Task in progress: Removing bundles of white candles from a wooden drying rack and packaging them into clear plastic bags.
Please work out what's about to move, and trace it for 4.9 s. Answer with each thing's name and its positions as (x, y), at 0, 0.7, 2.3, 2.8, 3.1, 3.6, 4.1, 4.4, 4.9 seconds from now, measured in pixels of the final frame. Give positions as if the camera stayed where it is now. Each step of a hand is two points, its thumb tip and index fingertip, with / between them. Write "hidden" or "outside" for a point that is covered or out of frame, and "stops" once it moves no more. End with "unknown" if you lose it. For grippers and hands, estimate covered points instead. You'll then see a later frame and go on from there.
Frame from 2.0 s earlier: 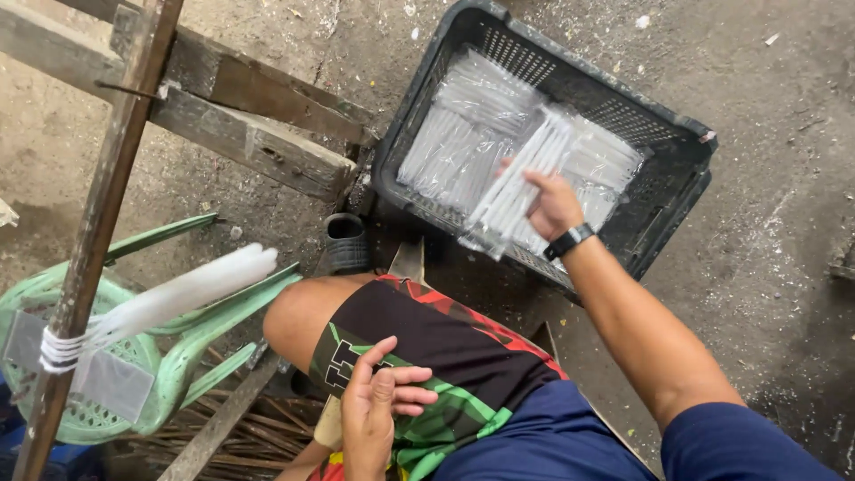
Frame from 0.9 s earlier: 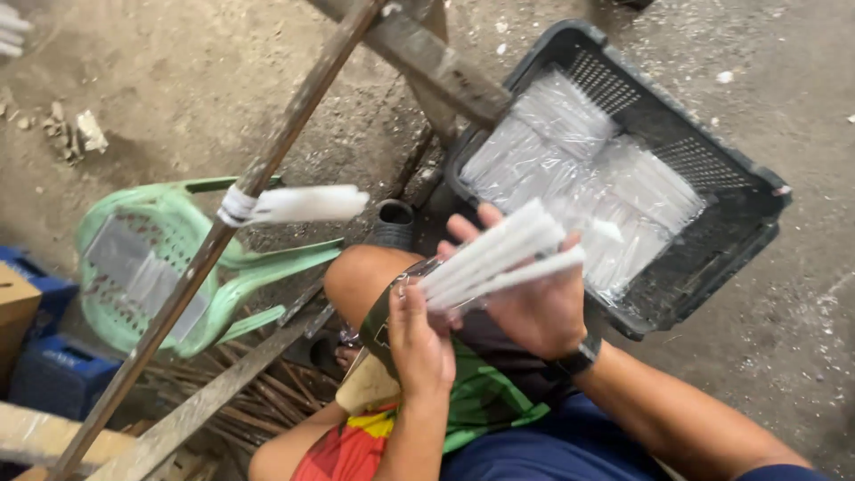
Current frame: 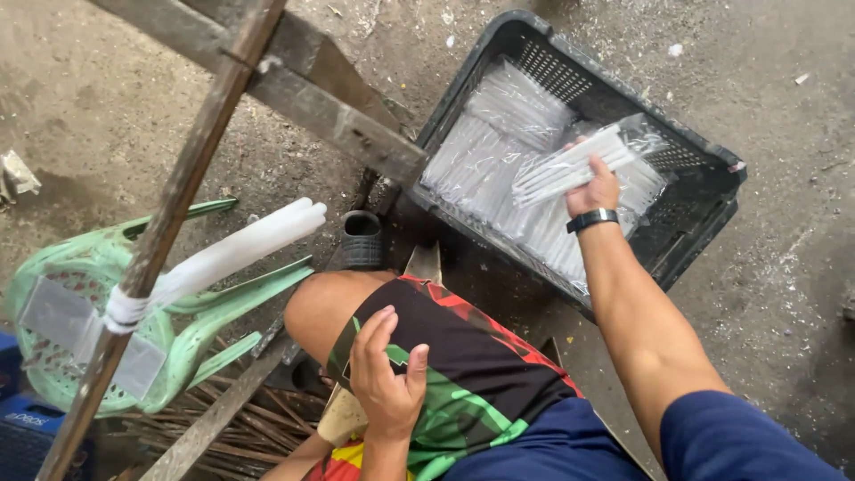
clear bag of white candles: (581, 163) (524, 197) hidden hidden hidden hidden hidden hidden hidden
long thin wooden rod: (100, 371) (100, 371) (101, 366) outside outside hidden hidden hidden hidden
bundle of white candles: (230, 254) (230, 254) (231, 388) (280, 417) (302, 431) (332, 448) (264, 437) (240, 391) (229, 396)
left hand: (420, 348)/(393, 318) (427, 312)/(401, 287) outside outside outside outside (283, 443)/(266, 425) (258, 427)/(265, 421) (243, 419)/(255, 413)
right hand: (586, 156)/(578, 142) (494, 196)/(504, 163) (51, 388)/(15, 363) unknown

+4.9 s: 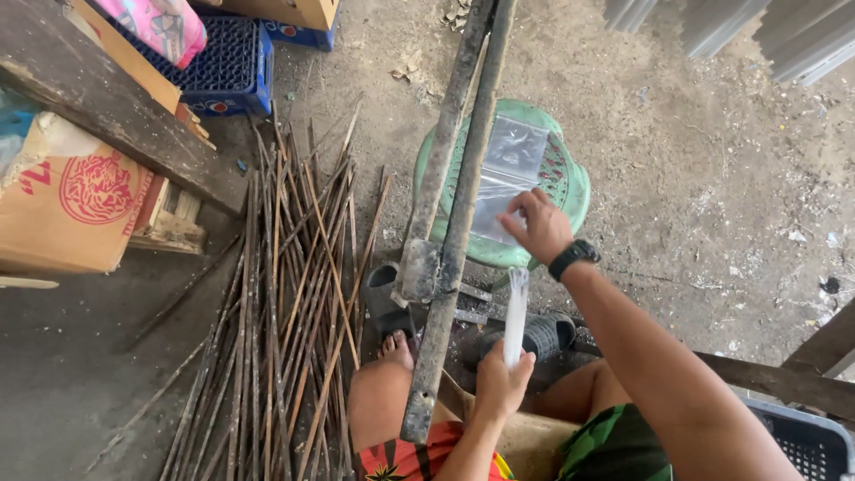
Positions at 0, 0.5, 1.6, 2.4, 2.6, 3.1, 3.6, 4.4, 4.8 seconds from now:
bundle of white candles: (514, 321) (498, 323) (594, 388) outside outside outside (594, 458) outside outside
clear plastic bag: (497, 211) (514, 249) (636, 392) (655, 472) outside (629, 458) (603, 448) outside outside
left hand: (531, 355)/(524, 358) (523, 349)/(518, 354) (625, 436)/(596, 417) outside outside outside (539, 444)/(557, 460) outside outside
right hand: (503, 214)/(515, 211) (507, 243)/(510, 242) (610, 396)/(614, 389) (668, 458)/(666, 451) (678, 479)/(659, 457) outside outside outside outside

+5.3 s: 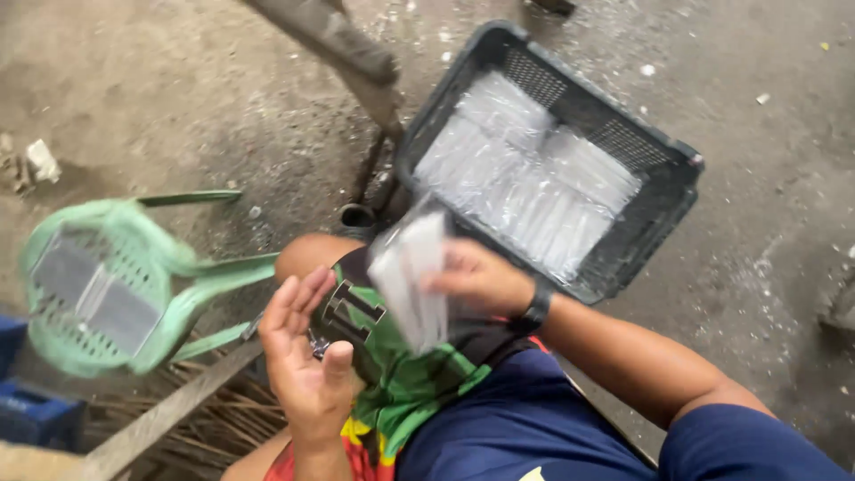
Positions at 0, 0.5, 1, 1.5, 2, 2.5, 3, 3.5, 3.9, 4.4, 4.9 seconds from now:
bundle of white candles: (414, 281) (546, 190) (517, 182) (502, 176) hidden hidden hidden hidden hidden hidden hidden
clear plastic bag: (412, 274) (546, 190) (517, 182) (502, 176) hidden hidden hidden hidden hidden hidden hidden
long thin wooden rod: hidden hidden hidden hidden hidden hidden outside outside outside (90, 303) (17, 265)
bundle of white candles: hidden hidden hidden hidden hidden hidden outside outside outside (132, 443) outside
bundle of white candles: hidden hidden hidden hidden hidden hidden hidden outside (75, 288) (130, 340) (125, 305)
bundle of white candles: hidden hidden hidden hidden hidden hidden outside outside (58, 172) (176, 197) (203, 109)
left hand: (349, 350)/(301, 284) (449, 279)/(423, 250) (451, 259)/(424, 237) (455, 245)/(430, 225) (434, 256)/(410, 230) (267, 382)/(246, 377) unknown
right hand: (429, 281)/(412, 266) (556, 174)/(558, 179) (508, 196)/(517, 161) (496, 200)/(502, 160) (463, 179)/(460, 164) (187, 212)/(172, 203) outside outside outside (23, 349)/(26, 326) outside

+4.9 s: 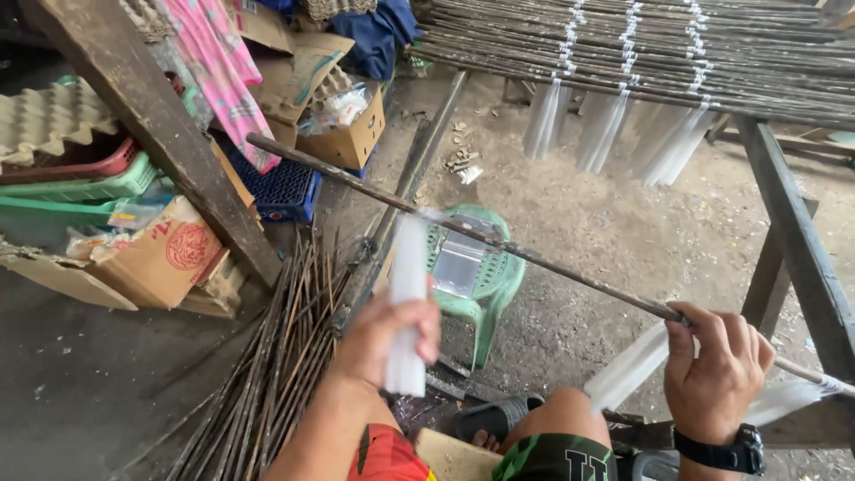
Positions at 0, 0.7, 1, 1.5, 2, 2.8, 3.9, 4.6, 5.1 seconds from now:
long thin wooden rod: (588, 283) (590, 267) (610, 257) (603, 328) stops
bundle of white candles: (407, 307) (309, 246) (183, 241) (441, 405) (425, 374) (428, 383) (417, 362) (417, 360) (411, 369)
clear plastic bag: hidden hidden hidden hidden (439, 263) (439, 263) (454, 246) (442, 223) (441, 360)
bundle of white candles: (628, 367) (632, 342) (665, 361) (546, 339) stops
bundle of white candles: (788, 398) (787, 378) (808, 403) (657, 376) stops
left hand: (429, 312)/(435, 286) (316, 243)/(337, 223) (175, 223)/(180, 205) (451, 406)/(462, 398) (430, 359)/(432, 357) (429, 351)/(439, 349) (421, 347)/(427, 342) (422, 349)/(426, 345) (423, 369)/(425, 360)
right hand: (674, 320)/(676, 308) (675, 310)/(682, 298) (707, 308)/(716, 299) (575, 336)/(588, 317) (456, 271)/(460, 268) (474, 256)/(475, 262) (486, 251)/(489, 255) (483, 219)/(484, 216) (479, 361)/(473, 362)

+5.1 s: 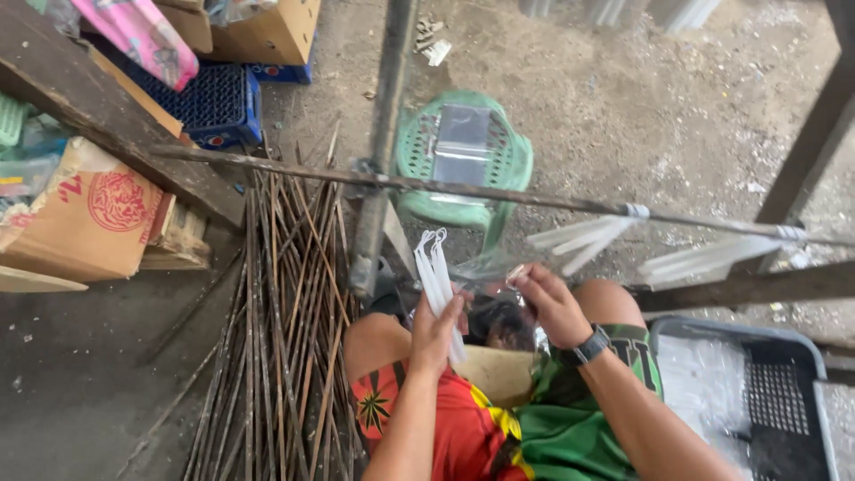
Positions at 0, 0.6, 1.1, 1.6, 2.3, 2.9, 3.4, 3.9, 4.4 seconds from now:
bundle of white candles: (440, 297) (474, 358) (430, 316) (547, 376) (551, 433) (529, 427) (532, 351) (537, 358) (612, 391)
clear plastic bag: (492, 291) (574, 391) (566, 348) (597, 398) (614, 374) (613, 349) (553, 338) (542, 366) (620, 410)
left hand: (459, 297)/(457, 286) (519, 379)/(510, 359) (462, 323)/(447, 309) (580, 398)/(565, 371) (579, 465)/(572, 397) (557, 444)/(551, 406) (519, 355)/(525, 366) (534, 399)/(533, 365) (596, 452)/(599, 440)
right hand: (521, 277)/(514, 279) (600, 455)/(590, 415) (627, 393)/(625, 397) (585, 392)/(585, 392) (611, 383)/(608, 379) (588, 389)/(581, 385) (531, 359)/(530, 357) (601, 384)/(586, 379) (635, 391)/(627, 361)

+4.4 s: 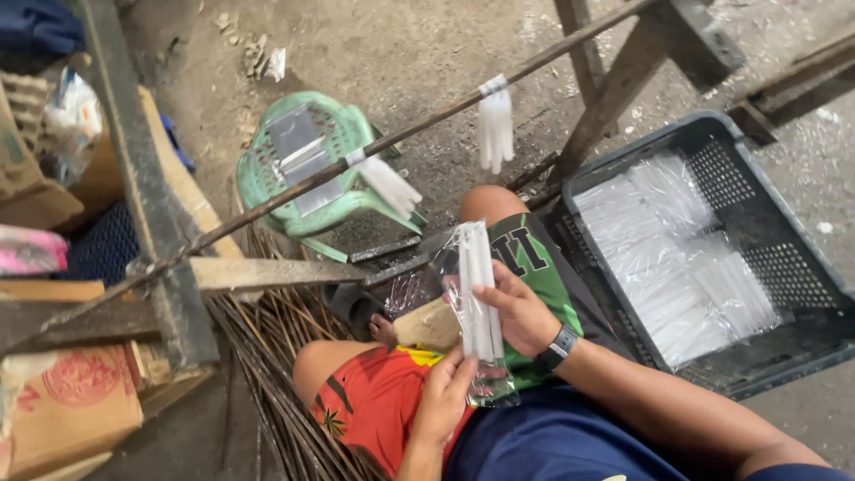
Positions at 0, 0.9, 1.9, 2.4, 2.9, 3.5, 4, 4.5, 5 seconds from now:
bundle of white candles: (478, 294) (584, 249) (734, 289) (700, 285) (687, 277) (680, 259) (680, 259) hidden hidden
clear plastic bag: (478, 310) (581, 256) (734, 289) (700, 285) (687, 277) (680, 259) (680, 259) hidden hidden
bundle of white candles: (387, 184) (387, 184) (387, 184) (387, 184) (387, 184) (387, 184) (387, 184) (387, 184) (413, 234)
left hand: (477, 355)/(488, 340) (533, 313)/(524, 295) (560, 248)/(558, 235) (543, 273)/(540, 263) (535, 274)/(534, 264) (535, 284)/(532, 272) (527, 284)/(524, 276) (397, 185)/(344, 171) (420, 227)/(418, 205)
right hand: (475, 289)/(468, 265) (580, 245)/(570, 230) (731, 267)/(720, 259) (714, 276)/(699, 266) (658, 290)/(670, 277) (647, 293)/(647, 282) (648, 279)/(652, 267) (576, 208)/(567, 203) (402, 151)/(384, 117)

